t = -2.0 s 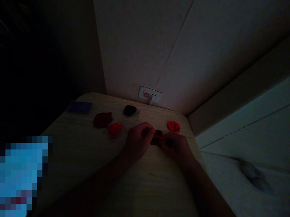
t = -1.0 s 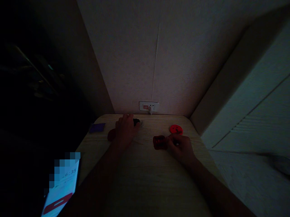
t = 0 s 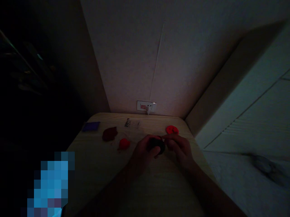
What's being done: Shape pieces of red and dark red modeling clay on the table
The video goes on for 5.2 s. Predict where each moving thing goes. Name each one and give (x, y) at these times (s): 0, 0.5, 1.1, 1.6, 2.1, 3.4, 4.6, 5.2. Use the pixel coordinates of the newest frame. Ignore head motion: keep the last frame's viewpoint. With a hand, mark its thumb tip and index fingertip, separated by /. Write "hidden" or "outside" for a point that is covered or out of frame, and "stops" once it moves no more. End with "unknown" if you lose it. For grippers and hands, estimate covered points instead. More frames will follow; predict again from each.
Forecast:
large black clay lump: (156, 145) (152, 144) (150, 148) (148, 146) (148, 145) (149, 144) (146, 141) (148, 143)
left hand: (161, 148)/(160, 141) (154, 148)/(154, 138) (158, 153)/(156, 142) (154, 150)/(154, 139) (154, 149)/(154, 141) (155, 148)/(154, 140) (152, 144)/(150, 137) (152, 146)/(152, 138)
right hand: (169, 140)/(162, 139) (159, 145)/(157, 143) (158, 149)/(156, 147) (156, 152)/(153, 148) (156, 150)/(154, 147) (156, 150)/(156, 150) (166, 138)/(166, 141) (156, 149)/(153, 144)

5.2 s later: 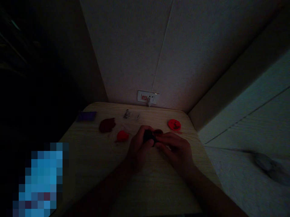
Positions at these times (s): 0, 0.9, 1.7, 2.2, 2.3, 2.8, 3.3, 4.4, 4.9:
left hand: (153, 140)/(153, 132) (150, 135)/(149, 128) (155, 139)/(155, 131) (154, 139)/(153, 131) (151, 136)/(150, 129) (151, 134)/(150, 129) (156, 134)/(152, 131) (146, 128)/(152, 128) (160, 138)/(156, 128)
right hand: (156, 144)/(155, 138) (174, 134)/(174, 133) (159, 143)/(161, 140) (175, 127)/(172, 123) (173, 127)/(170, 125) (158, 142)/(157, 141) (155, 148)/(149, 141) (167, 134)/(163, 130) (162, 138)/(160, 134)

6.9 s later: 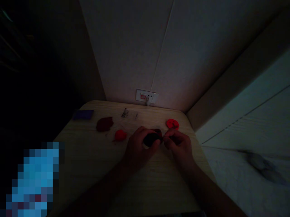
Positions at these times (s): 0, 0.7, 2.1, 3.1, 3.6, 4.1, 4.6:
large black clay lump: (152, 139) (148, 138) (130, 110) (129, 113) stops
small black clay piece: (164, 140) (180, 127) (174, 135) (159, 133) (151, 132) stops
left hand: (157, 141)/(158, 136) (155, 139)/(155, 136) (133, 115)/(133, 109) (153, 127)/(155, 129) (151, 129)/(152, 129) (152, 134)/(152, 132) (151, 132)/(153, 131)
right hand: (163, 138)/(164, 140) (183, 125)/(182, 127) (171, 130)/(171, 129) (152, 135)/(146, 119) (154, 138)/(153, 124) (153, 140)/(150, 131) (155, 135)/(152, 131)

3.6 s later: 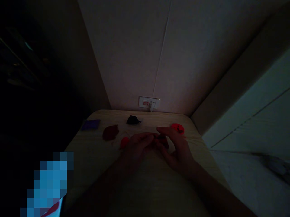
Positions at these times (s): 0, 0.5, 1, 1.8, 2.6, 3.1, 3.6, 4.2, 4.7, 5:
left hand: (156, 135)/(157, 136) (157, 141)/(157, 139) (156, 138)/(158, 138) (157, 142)/(156, 140) (158, 143)/(154, 141) (159, 143)/(156, 142) (157, 143)/(155, 141) stops
right hand: (160, 144)/(157, 131) (159, 147)/(154, 138) (160, 142)/(156, 138) (158, 144)/(157, 142) (159, 146)/(157, 142) (158, 148)/(156, 142) (159, 145)/(155, 143) (158, 145)/(156, 144) (160, 143)/(159, 142) (159, 145)/(157, 139)

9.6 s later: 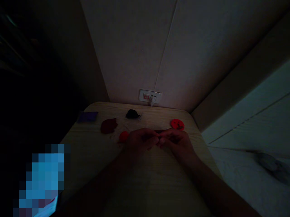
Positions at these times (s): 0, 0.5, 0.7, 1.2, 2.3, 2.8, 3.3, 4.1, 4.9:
right hand: (159, 141)/(158, 137) (157, 142)/(160, 135) (156, 143)/(156, 137) (158, 141)/(156, 139) (158, 138)/(158, 135) (158, 139)/(159, 138) (157, 138)/(158, 136) (160, 135)/(161, 137) (158, 139)/(159, 136)

